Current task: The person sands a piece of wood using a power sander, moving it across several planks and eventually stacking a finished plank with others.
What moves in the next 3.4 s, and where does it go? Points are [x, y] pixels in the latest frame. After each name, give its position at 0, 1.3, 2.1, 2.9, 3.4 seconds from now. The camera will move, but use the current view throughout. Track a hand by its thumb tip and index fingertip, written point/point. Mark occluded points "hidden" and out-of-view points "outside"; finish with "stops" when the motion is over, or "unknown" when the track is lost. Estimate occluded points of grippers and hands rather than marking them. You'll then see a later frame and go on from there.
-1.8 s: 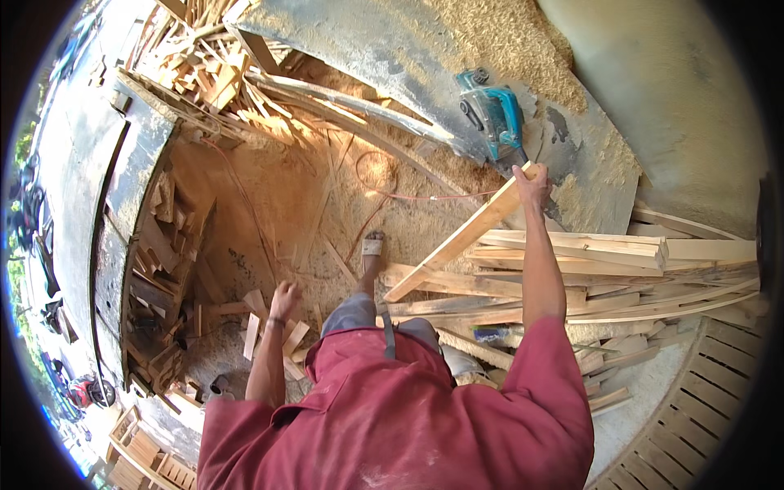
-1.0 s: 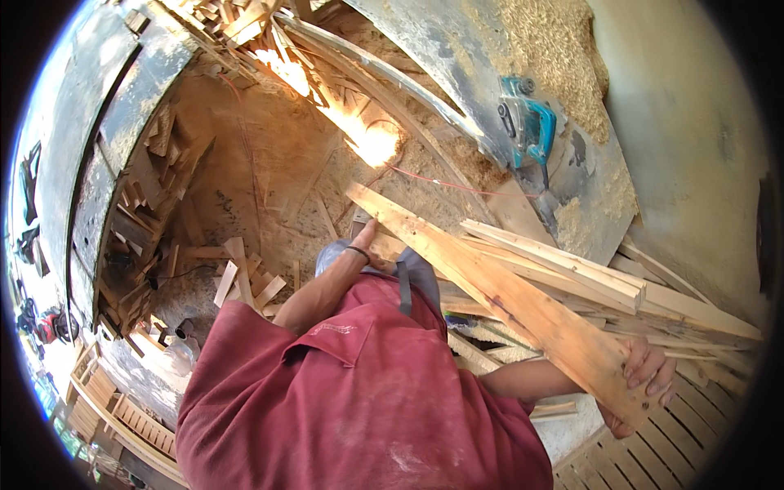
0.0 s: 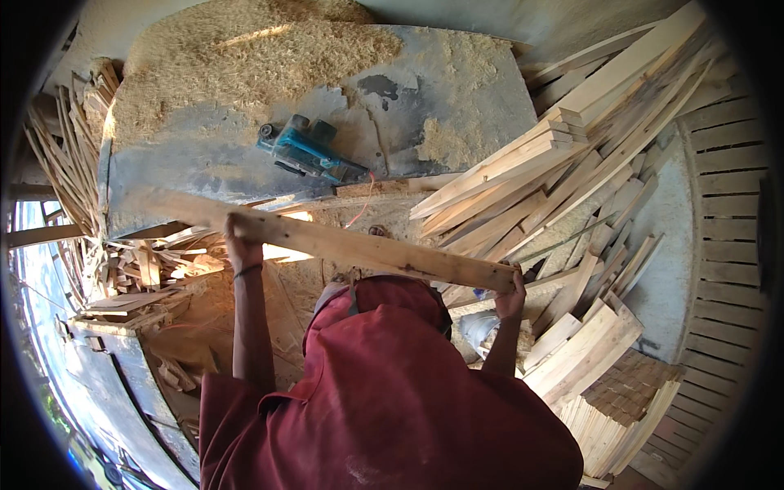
long wooden plank: [337, 245] [221, 198] [211, 176] [237, 175] [226, 166]
teal electric planer: [304, 149] [304, 149] [304, 154] [399, 180] [401, 175]
left hand: [226, 218]/[236, 210] [289, 195]/[252, 225] [298, 183]/[263, 213] [317, 173]/[280, 199] [295, 161]/[256, 180]
right hand: [519, 273]/[514, 261] [312, 135]/[315, 127] [305, 138]/[313, 140] [406, 179]/[417, 182] [422, 186]/[421, 183]

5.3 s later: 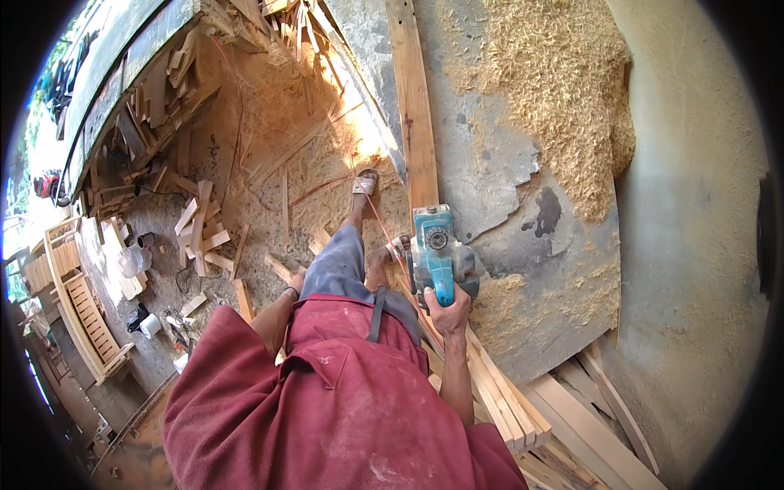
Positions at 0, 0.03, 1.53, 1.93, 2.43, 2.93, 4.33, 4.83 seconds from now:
teal electric planer: [439, 255] [439, 254] [433, 177] [433, 142] [425, 80] [417, 38] outside outside
orange power cord: [387, 235] [387, 235] [387, 235] [387, 235] [394, 231] [373, 178] [378, 39] [369, 14]
left hand: [312, 273]/[313, 271] [312, 273]/[312, 271] [331, 231]/[332, 221] [422, 291]/[434, 274] [377, 248]/[378, 246] [340, 191]/[337, 192] [341, 22]/[337, 37] [347, 17]/[333, 32]
right hand: [429, 288]/[434, 289] [429, 287]/[434, 289] [426, 197]/[432, 202] [424, 154]/[428, 161] [416, 81]/[421, 98] [411, 35]/[414, 50] outside outside

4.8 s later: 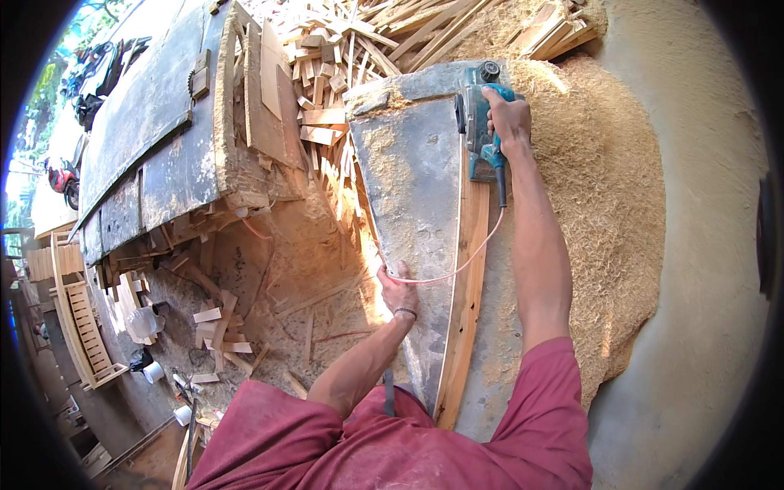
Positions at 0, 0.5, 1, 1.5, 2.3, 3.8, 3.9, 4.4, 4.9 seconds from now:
teal electric planer: [488, 116] [482, 89] [480, 111] [485, 163] [475, 312] [429, 465] [430, 465] [433, 458] [440, 434]
orange power cord: [429, 281] [425, 241] [432, 261] [428, 288] [414, 360] [375, 450] [376, 446] [378, 450] [375, 438]
left hand: [403, 262]/[384, 263] [405, 264]/[383, 267] [407, 259]/[385, 260] [401, 256]/[384, 257] [403, 287]/[395, 282] [328, 419]/[327, 412] [328, 418]/[327, 411] [333, 416]/[330, 408] [332, 409]/[330, 404]
right hand: [485, 90]/[489, 111] [480, 57]/[484, 76] [478, 79]/[485, 95] [484, 134]/[488, 152] [479, 293]/[480, 306] [419, 476]/[423, 475] [419, 476]/[424, 474] [423, 468]/[427, 466] [432, 442]/[435, 438]

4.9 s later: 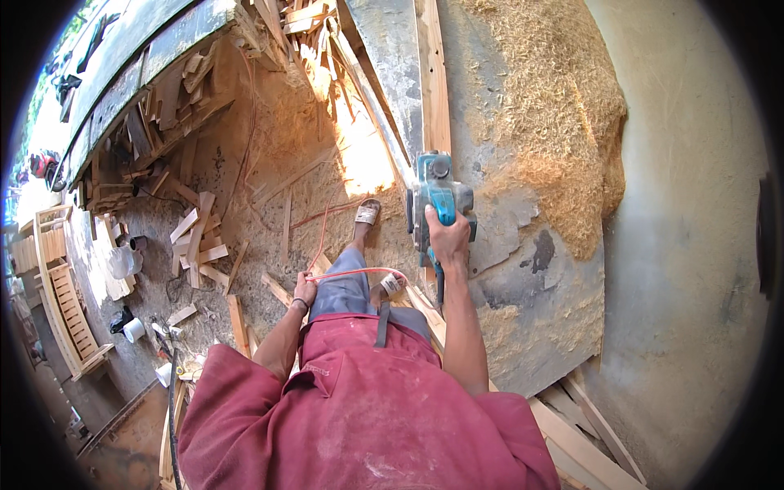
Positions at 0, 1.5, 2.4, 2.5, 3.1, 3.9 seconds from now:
teal electric planer: [439, 200] [434, 44] outside outside outside outside
orange power cord: [361, 271] [383, 156] [410, 105] [408, 102] [420, 72] [419, 82]
left hand: [311, 274]/[310, 272] [344, 67]/[348, 75] [366, 61]/[365, 70] [366, 62]/[364, 70] [367, 61]/[370, 72] [367, 57]/[372, 68]
right hand: [431, 209]/[435, 217] [425, 33]/[428, 48] outside outside outside outside

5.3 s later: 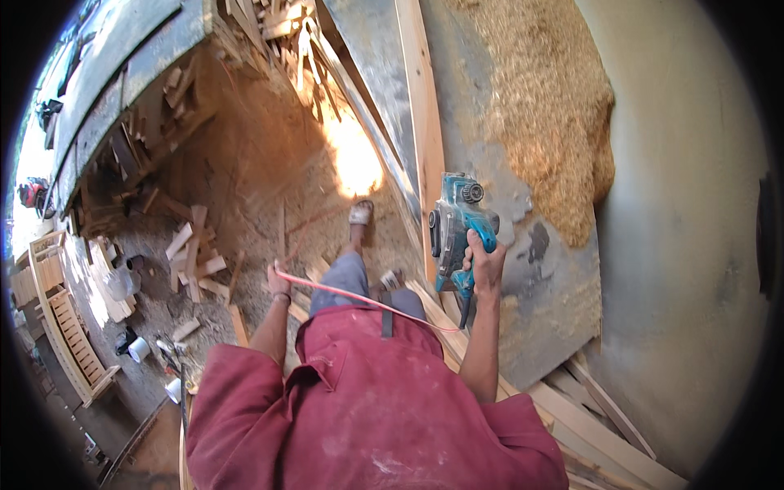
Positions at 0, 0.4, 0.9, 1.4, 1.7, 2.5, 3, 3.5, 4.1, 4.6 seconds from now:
long wooden plank: [424, 104] [424, 104] [424, 104] [424, 104] [424, 104] [424, 104] [417, 81] [434, 89] [410, 90] [418, 103]
teal electric planer: [463, 230] [476, 306] [453, 302] [453, 278] [454, 257] [474, 233] [477, 327] [488, 328] [486, 326] [466, 314]
orange power cord: [355, 296] [389, 326] [383, 321] [382, 318] [385, 313] [372, 305] [389, 410] stops
left hand: [275, 259]/[280, 264] [328, 277]/[327, 279] [325, 283]/[322, 283] [322, 283]/[320, 283] [320, 281]/[319, 281] [312, 273]/[308, 269] [452, 243]/[415, 221] [466, 268]/[454, 243] [422, 231]/[410, 219] [425, 243]/[416, 236]
right hand: [471, 230]/[470, 245] [480, 314]/[478, 325] [447, 321]/[449, 323] [448, 294]/[451, 299] [450, 269]/[452, 273] [486, 227]/[484, 240] [492, 321]/[485, 329] [502, 328]/[493, 338] [494, 325]/[486, 335] [471, 319]/[468, 331]

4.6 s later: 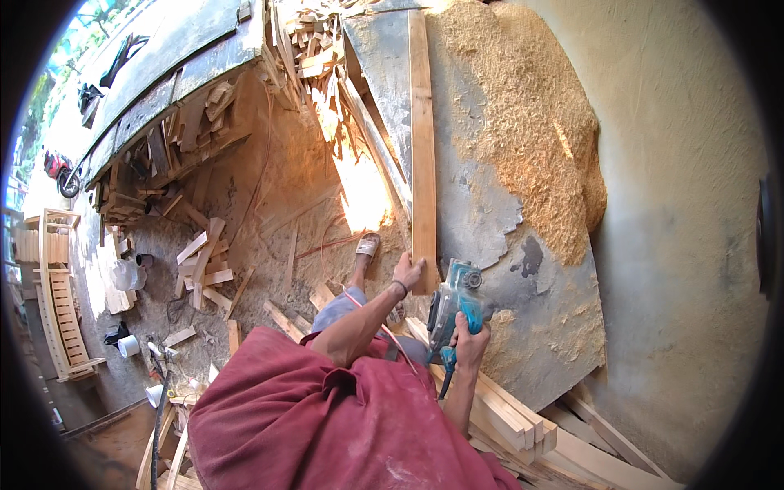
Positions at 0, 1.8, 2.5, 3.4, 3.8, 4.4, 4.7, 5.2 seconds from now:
teal electric planer: [457, 309] [430, 282] [433, 268] [432, 211] [435, 200] [436, 191] [436, 175] [432, 143]
orange power cord: [377, 323] [377, 323] [377, 323] [381, 297] [382, 262] stops
left hand: [423, 259]/[414, 254] [400, 190]/[424, 182] [394, 186]/[405, 159] [361, 286]/[368, 276] [389, 161]/[386, 146] [422, 89]/[424, 82] [416, 86]/[423, 79] [415, 81]/[425, 70]
right hand: [461, 313]/[459, 328] [424, 299]/[429, 312] [425, 282]/[430, 292] [426, 214]/[429, 225] [429, 204]/[431, 216] [429, 201]/[434, 215] [429, 183]/[434, 197] [426, 145]/[429, 157]

